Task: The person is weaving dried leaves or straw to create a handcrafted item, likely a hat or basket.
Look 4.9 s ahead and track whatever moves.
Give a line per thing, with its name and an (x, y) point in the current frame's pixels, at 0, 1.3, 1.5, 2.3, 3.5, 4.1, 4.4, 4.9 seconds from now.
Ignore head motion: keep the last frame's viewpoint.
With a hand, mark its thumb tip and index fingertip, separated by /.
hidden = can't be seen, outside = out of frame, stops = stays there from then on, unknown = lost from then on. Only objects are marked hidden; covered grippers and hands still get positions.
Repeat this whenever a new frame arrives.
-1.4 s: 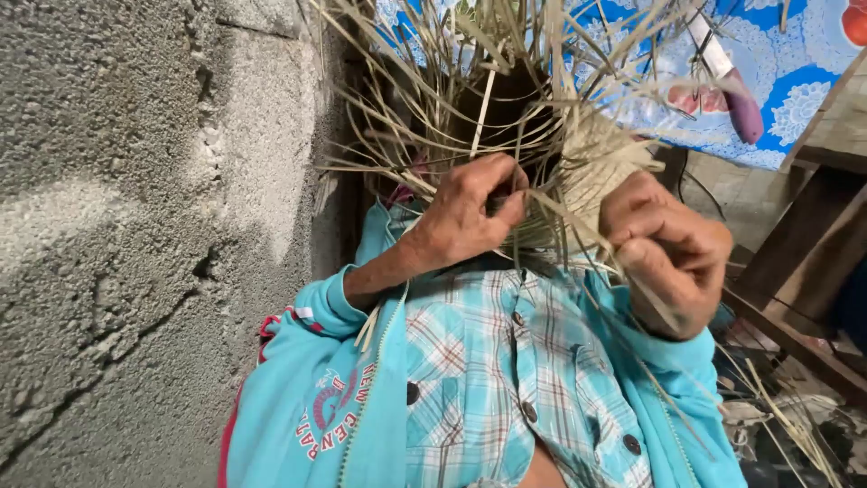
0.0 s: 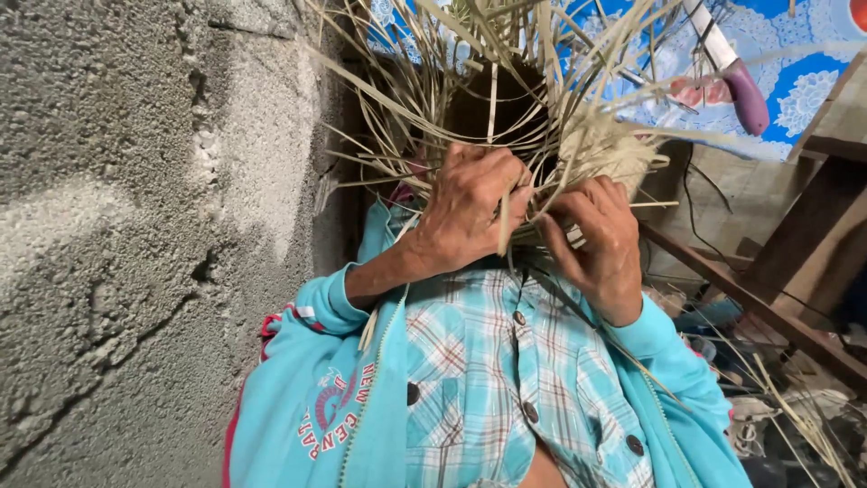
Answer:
left hand: (534, 183)/(522, 193) (535, 174)/(534, 183) (536, 172)/(530, 183) (526, 186)/(525, 203) (538, 182)/(524, 201) (539, 172)/(544, 187) (543, 173)/(552, 180) (544, 164)/(540, 185)
right hand: (538, 215)/(545, 215) (549, 186)/(546, 179) (567, 208)/(565, 189) (738, 200)/(725, 197) (586, 194)/(589, 206) (538, 192)/(549, 183) (652, 213)/(600, 217) (556, 230)/(548, 222)

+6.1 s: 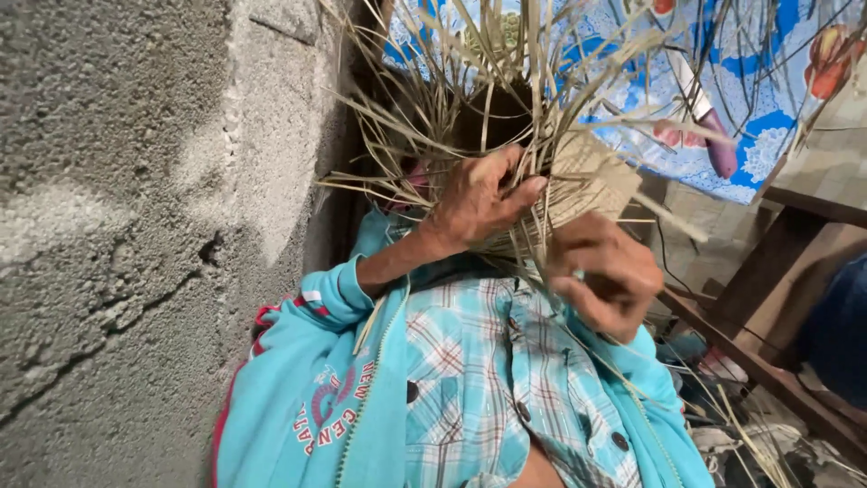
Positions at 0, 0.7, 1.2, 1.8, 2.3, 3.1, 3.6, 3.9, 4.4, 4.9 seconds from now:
partly woven straw basket with loose strands: (518, 165) (503, 165) (499, 160) (505, 172) (508, 177) (510, 168) (504, 163) (505, 166) (509, 168) (514, 170)
left hand: (533, 178)/(519, 186) (482, 200)/(490, 187) (474, 193)/(474, 189) (501, 215)/(504, 214) (520, 217)/(513, 219) (503, 193)/(492, 202) (496, 196)/(503, 196) (504, 189)/(506, 206) (518, 191)/(512, 202) (527, 195)/(519, 206)
right hand: (546, 283)/(552, 277) (511, 194)/(502, 166) (491, 217)/(483, 190) (512, 204)/(506, 195) (541, 203)/(547, 206) (590, 182)/(610, 203) (510, 188)/(518, 187) (519, 210)/(515, 211) (514, 225)/(531, 222) (521, 229)/(528, 229)

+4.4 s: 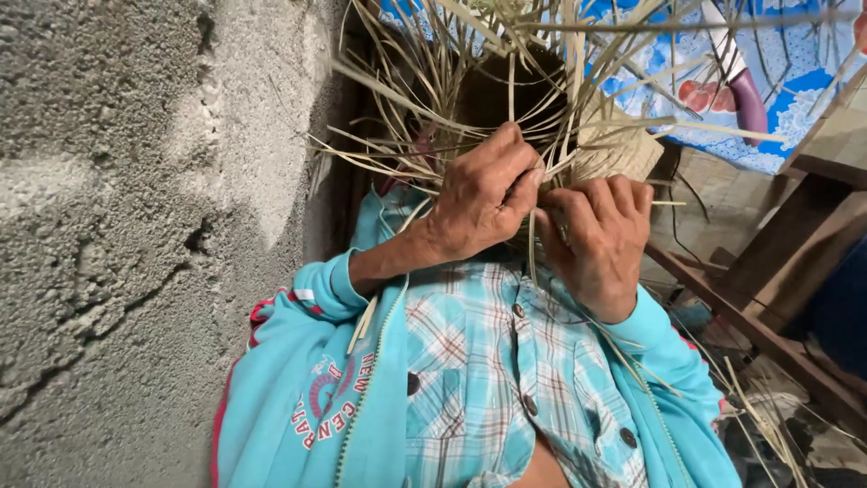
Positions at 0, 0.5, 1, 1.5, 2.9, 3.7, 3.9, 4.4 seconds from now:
left hand: (539, 167)/(532, 179) (549, 171)/(540, 184) (536, 184)/(539, 181) (542, 175)/(546, 185) (555, 165)/(554, 182) (568, 180)/(556, 182) (569, 184)/(562, 188) (559, 190)/(557, 193)
right hand: (533, 204)/(551, 201) (540, 209)/(548, 208) (609, 214)/(615, 236) (555, 175)/(555, 165) (566, 184)/(575, 169) (566, 199)/(576, 201) (568, 177)/(573, 205) (616, 189)/(614, 182)

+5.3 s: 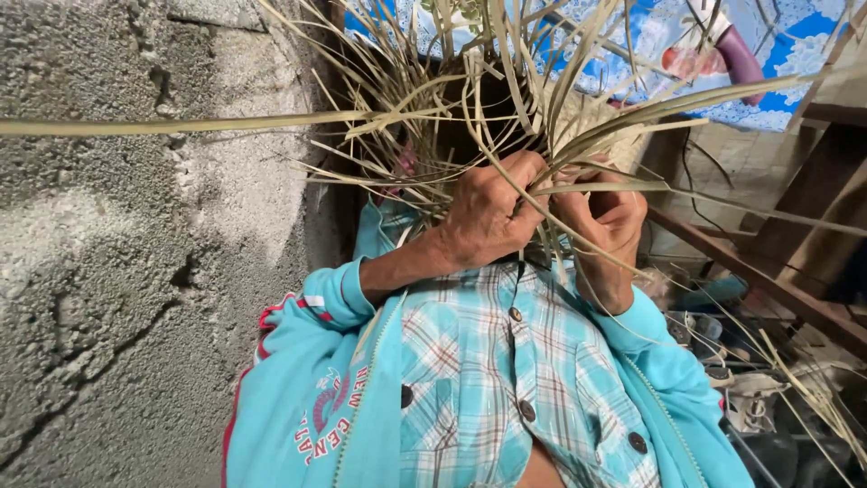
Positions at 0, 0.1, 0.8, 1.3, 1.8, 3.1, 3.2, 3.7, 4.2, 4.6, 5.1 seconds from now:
partly woven straw basket with loose strands: (512, 152) (512, 153) (517, 148) (518, 147) (514, 149) (505, 143) (508, 145) (511, 140) (493, 151) (476, 157) (462, 155)
left hand: (545, 183)/(542, 188) (548, 182)/(542, 190) (553, 187)/(543, 199) (538, 162)/(529, 175) (521, 170)/(519, 183) (508, 157)/(503, 170) (503, 155)/(500, 171) (512, 155)/(511, 171) (508, 168)/(510, 150) (481, 191)/(468, 188) (455, 197)/(465, 198)
right hand: (546, 184)/(552, 188) (548, 185)/(555, 190) (572, 165)/(565, 179) (553, 161)/(555, 170) (546, 158)/(541, 168) (597, 111)/(598, 119) (535, 144)/(545, 144) (600, 248)/(586, 248) (524, 182)/(513, 178) (488, 207)/(484, 202) (467, 197)/(456, 188)

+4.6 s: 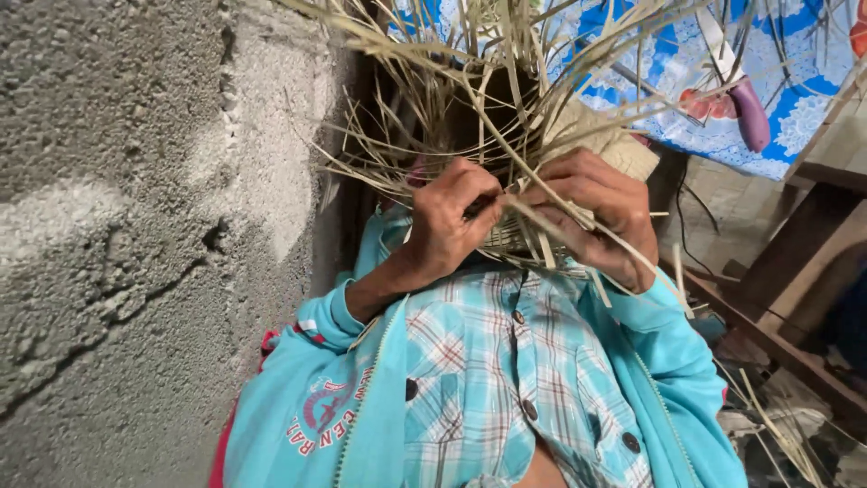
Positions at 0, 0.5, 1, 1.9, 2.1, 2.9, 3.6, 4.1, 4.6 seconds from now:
left hand: (511, 195)/(499, 191) (487, 197)/(496, 199) (495, 193)/(502, 183) (444, 263)/(436, 265) (483, 191)/(483, 164) (478, 167)/(469, 116) (502, 175)/(494, 179) (515, 210)/(510, 201) (521, 182)/(508, 193)
right hand: (525, 206)/(521, 202) (507, 194)/(496, 185) (502, 194)/(483, 155) (501, 187)/(490, 185) (492, 199)/(481, 189) (510, 211)/(491, 191) (508, 216)/(494, 201) (528, 167)/(528, 162) (539, 196)/(540, 194)

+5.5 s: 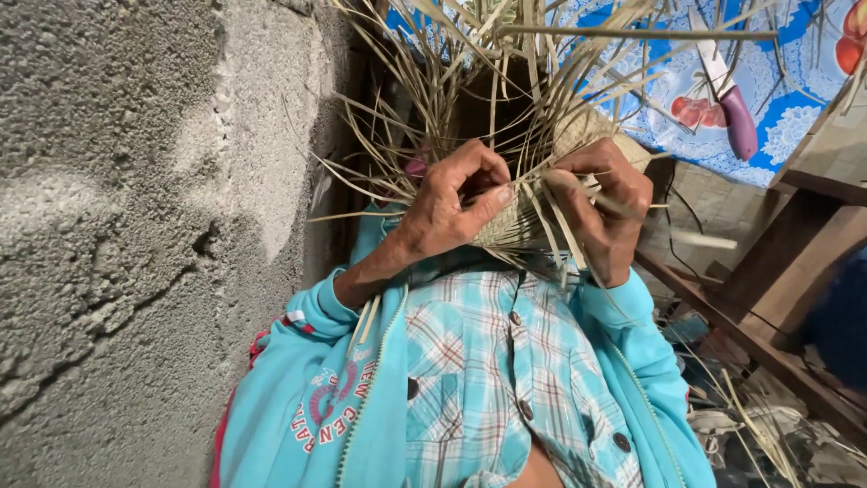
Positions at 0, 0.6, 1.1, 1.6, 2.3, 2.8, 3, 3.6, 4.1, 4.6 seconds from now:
partly woven straw basket with loose strands: (515, 155) (513, 154) (510, 154) (512, 151) (512, 151) (515, 171) (515, 168) (510, 197) (500, 171) (497, 162)
left hand: (507, 184)/(509, 180) (511, 191)/(519, 182) (512, 188)/(512, 170) (513, 177)/(510, 174) (510, 177)/(501, 189) (506, 178)/(500, 189) (500, 175)/(502, 181) (501, 198)/(504, 199) (511, 185)/(513, 193) (508, 182)/(502, 192)
right hand: (549, 164)/(550, 172) (526, 178)/(526, 177) (544, 144)/(545, 151) (546, 160)/(547, 172) (565, 136)/(564, 151) (561, 180)/(557, 174) (511, 183)/(506, 172) (513, 214)/(515, 220) (513, 179)/(515, 173) (511, 169)/(508, 167)

